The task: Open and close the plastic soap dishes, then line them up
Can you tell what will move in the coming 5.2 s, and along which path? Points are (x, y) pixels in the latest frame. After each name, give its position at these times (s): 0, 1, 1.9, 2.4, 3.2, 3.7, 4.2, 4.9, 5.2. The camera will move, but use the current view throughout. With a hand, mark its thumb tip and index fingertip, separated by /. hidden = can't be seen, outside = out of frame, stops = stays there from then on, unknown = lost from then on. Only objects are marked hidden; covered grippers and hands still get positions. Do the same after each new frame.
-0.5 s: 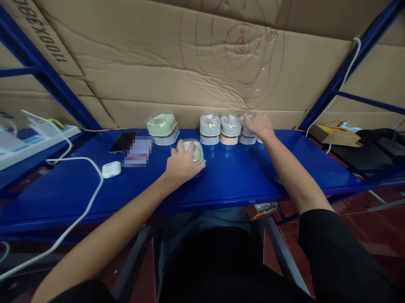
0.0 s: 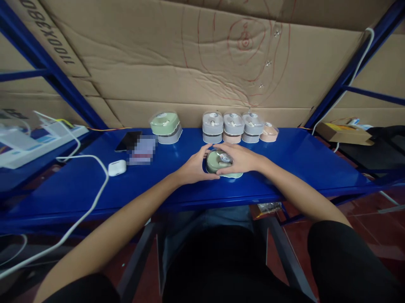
gray soap dish: (252, 123) (252, 123) (252, 123) (252, 123) (252, 123) (252, 123) (252, 123) (242, 123) (235, 123)
green soap dish: (220, 164) (196, 146) (217, 166) (219, 166) (258, 130) (269, 125) (268, 125) (260, 125) (253, 126)
green soap dish: (165, 125) (165, 125) (165, 125) (165, 125) (165, 125) (167, 122) (167, 122) (171, 136) (192, 155)
gray soap dish: (169, 138) (169, 138) (169, 138) (169, 138) (169, 138) (174, 137) (174, 137) (177, 153) (197, 170)
gray soap dish: (213, 122) (213, 122) (213, 122) (213, 122) (213, 122) (213, 122) (213, 122) (200, 122) (192, 123)
gray soap dish: (213, 138) (213, 138) (213, 138) (213, 138) (213, 138) (213, 138) (213, 138) (200, 139) (193, 136)
gray soap dish: (233, 123) (233, 123) (233, 123) (233, 123) (233, 123) (233, 123) (233, 123) (221, 122) (214, 122)
pink soap dish: (232, 139) (232, 139) (232, 139) (232, 139) (232, 139) (232, 139) (232, 139) (221, 139) (214, 139)
gray soap dish: (251, 138) (251, 138) (251, 138) (251, 138) (251, 138) (251, 138) (251, 138) (240, 139) (234, 139)
pink soap dish: (269, 133) (269, 133) (269, 133) (269, 133) (269, 133) (269, 133) (267, 137) (259, 139) (252, 139)
clear soap dish lid: (222, 157) (243, 151) (241, 141) (220, 160) (260, 127) (269, 119) (269, 120) (260, 119) (254, 120)
clear soap dish lid: (164, 120) (164, 120) (164, 120) (164, 120) (164, 120) (166, 118) (166, 118) (170, 131) (191, 150)
left hand: (219, 178)/(214, 144) (197, 155)/(192, 151) (211, 180)/(213, 165) (216, 181)/(209, 144) (193, 140)/(179, 117) (179, 130)/(154, 114) (182, 128)/(158, 116) (178, 150)/(163, 129) (193, 170)/(185, 143)
right hand: (216, 177)/(207, 149) (240, 165)/(235, 144) (236, 153)/(237, 132) (220, 176)/(210, 151) (253, 144)/(263, 119) (268, 117)/(273, 117) (277, 114)/(270, 120) (267, 117)/(261, 121) (261, 115)/(255, 122)

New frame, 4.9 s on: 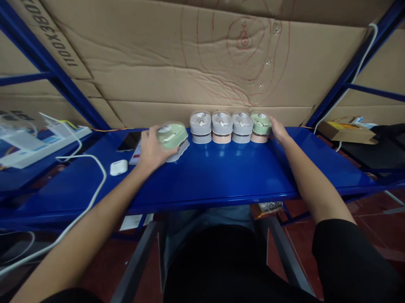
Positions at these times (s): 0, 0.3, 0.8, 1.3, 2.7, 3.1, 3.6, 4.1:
gray soap dish: (242, 123) (236, 123) (224, 121) stops
green soap dish: (261, 125) (254, 125) (244, 124) stops
green soap dish: (172, 136) (192, 155) (226, 153) (220, 151) (176, 156) (216, 142) (220, 151) (221, 149)
gray soap dish: (178, 152) (198, 170) (227, 169) (223, 170) stops
gray soap dish: (201, 122) (193, 123) (180, 123) stops
gray soap dish: (201, 139) (194, 136) (183, 139) stops
gray soap dish: (222, 122) (215, 122) (202, 122) stops
pink soap dish: (221, 139) (215, 138) (201, 138) stops
gray soap dish: (241, 138) (235, 139) (224, 138) stops
pink soap dish: (259, 138) (253, 138) hidden hidden (243, 139) stops
clear soap dish lid: (261, 119) (255, 120) (245, 119) stops
clear soap dish lid: (171, 131) (191, 149) (226, 147) (229, 134) (260, 152) stops
left hand: (179, 149)/(165, 129) (193, 170)/(186, 142) (224, 172)/(222, 135) (221, 166)/(215, 137) (181, 165)/(174, 159) (216, 155)/(216, 144) (218, 164)/(220, 150) (216, 166)/(220, 152)
right hand: (269, 116)/(263, 121) (262, 115)/(256, 121) (232, 137)/(230, 123) (226, 149)/(224, 127) (257, 163)/(256, 147) stops

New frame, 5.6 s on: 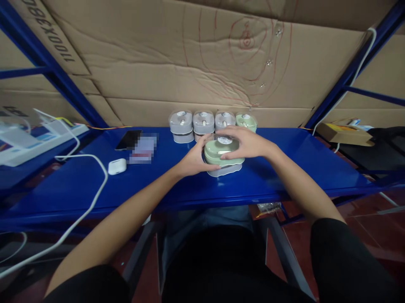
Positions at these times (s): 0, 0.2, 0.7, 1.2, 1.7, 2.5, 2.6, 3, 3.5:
green soap dish: (223, 152) (222, 152) (257, 133) (261, 134) stops
gray soap dish: (225, 170) (225, 170) (227, 163) (227, 162) (225, 165) (201, 148) (192, 149) (209, 154) (219, 165)
clear soap dish lid: (223, 145) (223, 147) (260, 129) stops
clear soap dish lid: hidden hidden (228, 157) (227, 157) (227, 160) (257, 153) (258, 152) (256, 153) (221, 160)
left hand: (221, 169)/(216, 132) (221, 168)/(215, 133) (221, 175)/(217, 141) (223, 178)/(224, 150) (221, 181)/(222, 145) (199, 158)/(199, 154) (190, 160)/(189, 156) (206, 169)/(206, 157) (217, 182)/(213, 141)
right hand: (221, 160)/(212, 137) (219, 162)/(210, 139) (251, 144)/(257, 119) (260, 125)/(265, 127) (227, 176)/(222, 145) (251, 162)/(252, 146) (252, 162)/(253, 145) (251, 162)/(252, 146) (218, 178)/(213, 151)

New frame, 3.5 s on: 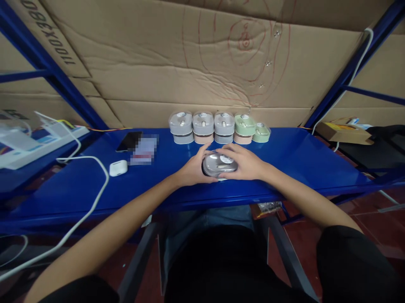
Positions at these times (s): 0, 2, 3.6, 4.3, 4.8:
gray soap dish: (224, 122) (224, 122) (223, 124) (215, 123) (215, 123)
green soap dish: (245, 125) (245, 125) (244, 126) (236, 126) (235, 126)
green soap dish: (261, 134) (261, 134) (260, 138) (253, 137) (254, 132)
gray soap dish: (220, 166) (280, 134) (262, 125) (254, 124) (253, 123)
gray soap dish: (180, 123) (180, 123) (180, 123) (171, 123) (170, 123)
gray soap dish: (183, 139) (183, 139) (183, 140) (174, 139) (173, 139)
gray soap dish: (203, 123) (203, 123) (202, 124) (194, 123) (193, 123)
pink soap dish: (204, 140) (204, 140) (203, 140) (195, 140) (194, 139)
gray soap dish: (224, 139) (224, 139) (223, 140) (216, 139) (215, 139)
pink soap dish: (243, 139) (243, 139) (242, 139) (235, 139) (234, 139)
clear soap dish lid: (245, 120) (245, 120) (244, 120) (236, 120) (235, 120)
clear soap dish lid: (221, 161) (280, 130) (262, 120) (254, 119) (254, 119)
left hand: (218, 182)/(213, 142) (216, 176)/(216, 151) unknown
right hand: (218, 178)/(213, 152) (275, 137)/(283, 129) (273, 118)/(271, 123) (259, 118)/(260, 121) (247, 133)/(254, 117)

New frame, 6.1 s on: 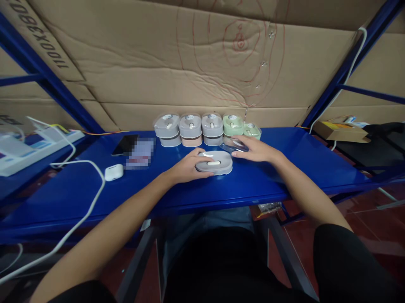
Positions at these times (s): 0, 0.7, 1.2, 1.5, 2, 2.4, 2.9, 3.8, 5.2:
green soap dish: (252, 132) (252, 132) (252, 132) (252, 132) (252, 132) (252, 132) (252, 132) (252, 132) (235, 172)
gray soap dish: (214, 162) (190, 149) (208, 157) (218, 163) (221, 161) (221, 163) (223, 163) (265, 132) (266, 132)
clear soap dish lid: (252, 129) (252, 129) (252, 129) (252, 129) (252, 129) (252, 129) (252, 129) (252, 129) (237, 167)
clear soap dish lid: (235, 145) (238, 152) (240, 144) (239, 143) (222, 157) (222, 158) (224, 158) (265, 128) (267, 128)
left hand: (213, 175)/(215, 158) (192, 156)/(186, 155) (206, 170)/(203, 160) (215, 177)/(214, 154) (224, 178)/(213, 143) (223, 179)/(212, 142) (222, 178)/(212, 144) (219, 175)/(216, 150) (222, 188)/(222, 151)
right hand: (230, 158)/(224, 140) (238, 166)/(232, 146) (236, 155)/(234, 138) (234, 157)/(230, 135) (224, 176)/(211, 152) (224, 175)/(211, 151) (228, 176)/(213, 149) (266, 122)/(270, 124) (236, 189)/(225, 151)

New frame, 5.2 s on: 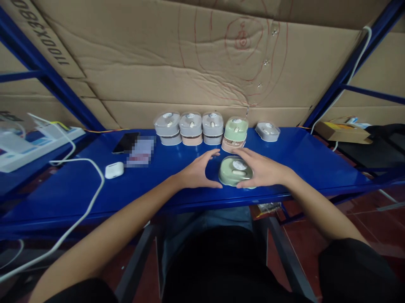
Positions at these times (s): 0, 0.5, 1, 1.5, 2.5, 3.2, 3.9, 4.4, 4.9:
green soap dish: (235, 172) (226, 169) (191, 154) (224, 168) (229, 171) (232, 172) (277, 117) (275, 120) (272, 123)
clear soap dish lid: (237, 167) (254, 151) (253, 156) (259, 147) (231, 158) (233, 167) (278, 114) (275, 116) (273, 119)
left hand: (222, 188)/(223, 151) (218, 182)/(225, 172) (194, 165)/(186, 159) (224, 182)/(219, 168) (228, 186)/(220, 150) (225, 187)/(213, 151) (223, 180)/(217, 156) stops
right hand: (236, 189)/(226, 151) (247, 163)/(248, 141) (250, 166)/(250, 149) (253, 157)/(258, 140) (232, 177)/(224, 150) (234, 190)/(224, 159) (269, 119)/(283, 114) (244, 117)/(252, 105) (235, 145)/(232, 127)

